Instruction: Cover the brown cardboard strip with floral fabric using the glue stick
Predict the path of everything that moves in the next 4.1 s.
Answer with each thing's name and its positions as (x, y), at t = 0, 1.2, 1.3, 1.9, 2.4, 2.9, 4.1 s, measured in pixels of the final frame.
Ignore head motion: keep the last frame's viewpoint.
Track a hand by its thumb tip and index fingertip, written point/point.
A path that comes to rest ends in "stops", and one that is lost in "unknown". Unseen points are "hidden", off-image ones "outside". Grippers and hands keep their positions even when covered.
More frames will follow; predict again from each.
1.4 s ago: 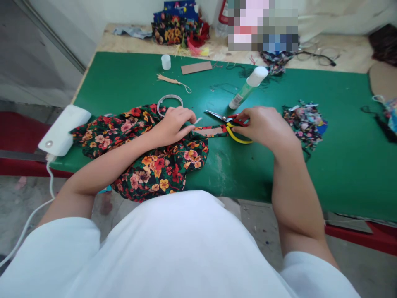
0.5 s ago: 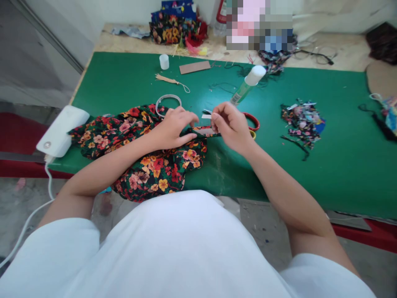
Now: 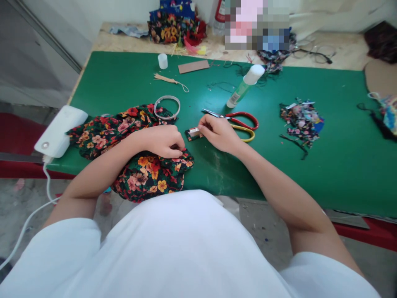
left hand: (180, 151)/(169, 155) (187, 134)/(179, 136) (187, 134)/(179, 136) (187, 134)/(180, 136) (187, 133)/(180, 135) (190, 135)/(182, 127) (194, 131)/(186, 135)
right hand: (199, 126)/(200, 130) (196, 129)/(195, 131) (195, 130)/(195, 131) (195, 129)/(195, 131) (195, 129)/(194, 129) (200, 130)/(197, 128) (195, 136)/(198, 132)

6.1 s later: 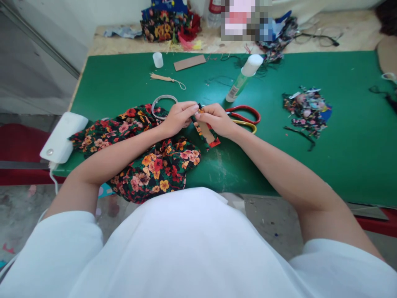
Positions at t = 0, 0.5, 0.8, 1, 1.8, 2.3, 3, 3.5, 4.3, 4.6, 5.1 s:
cardboard strip wrapped in floral fabric: (206, 130) (204, 129) (204, 128) (204, 128) (203, 125) (202, 120) stops
left hand: (208, 100)/(189, 113) (206, 102)/(191, 115) (205, 99)/(191, 114) (205, 97)/(192, 114) (200, 95)/(190, 111) (198, 93)/(190, 98) (199, 107)/(193, 112) stops
right hand: (188, 112)/(206, 122) (190, 113)/(203, 123) (188, 112)/(199, 123) (187, 114)/(197, 124) (191, 114)/(196, 121) (193, 100)/(197, 120) (200, 100)/(206, 117) stops

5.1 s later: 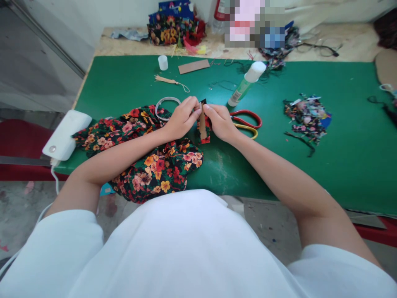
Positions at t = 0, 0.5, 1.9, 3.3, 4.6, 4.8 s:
right hand: (206, 103)/(208, 121) (204, 103)/(208, 122) (199, 104)/(205, 124) (192, 107)/(203, 125) stops

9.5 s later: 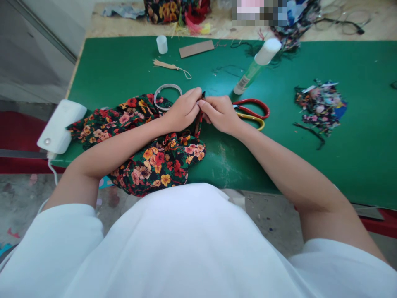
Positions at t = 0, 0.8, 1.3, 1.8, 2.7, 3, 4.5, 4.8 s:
right hand: (192, 99)/(204, 116) (191, 101)/(203, 116) (191, 101)/(202, 116) (193, 100)/(202, 117) (193, 101)/(203, 117) (193, 99)/(203, 117) (202, 105)/(211, 122) (199, 100)/(210, 116)

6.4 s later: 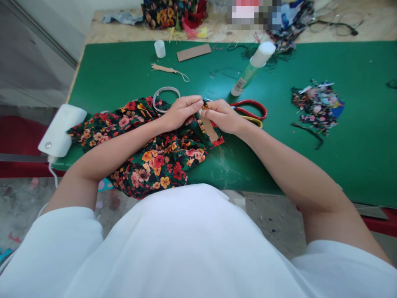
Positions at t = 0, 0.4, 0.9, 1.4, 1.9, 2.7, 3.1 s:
cardboard strip wrapped in floral fabric: (210, 127) (210, 125) (205, 131) (204, 136) stops
left hand: (208, 100)/(194, 112) (205, 103)/(201, 100) (201, 116)/(199, 122) (200, 121)/(196, 125) (200, 122)/(197, 125) (202, 124)/(195, 124) (204, 123)/(196, 124)
right hand: (195, 111)/(208, 118) (197, 106)/(207, 120) (199, 117)/(200, 125) (199, 122)/(201, 128) stops

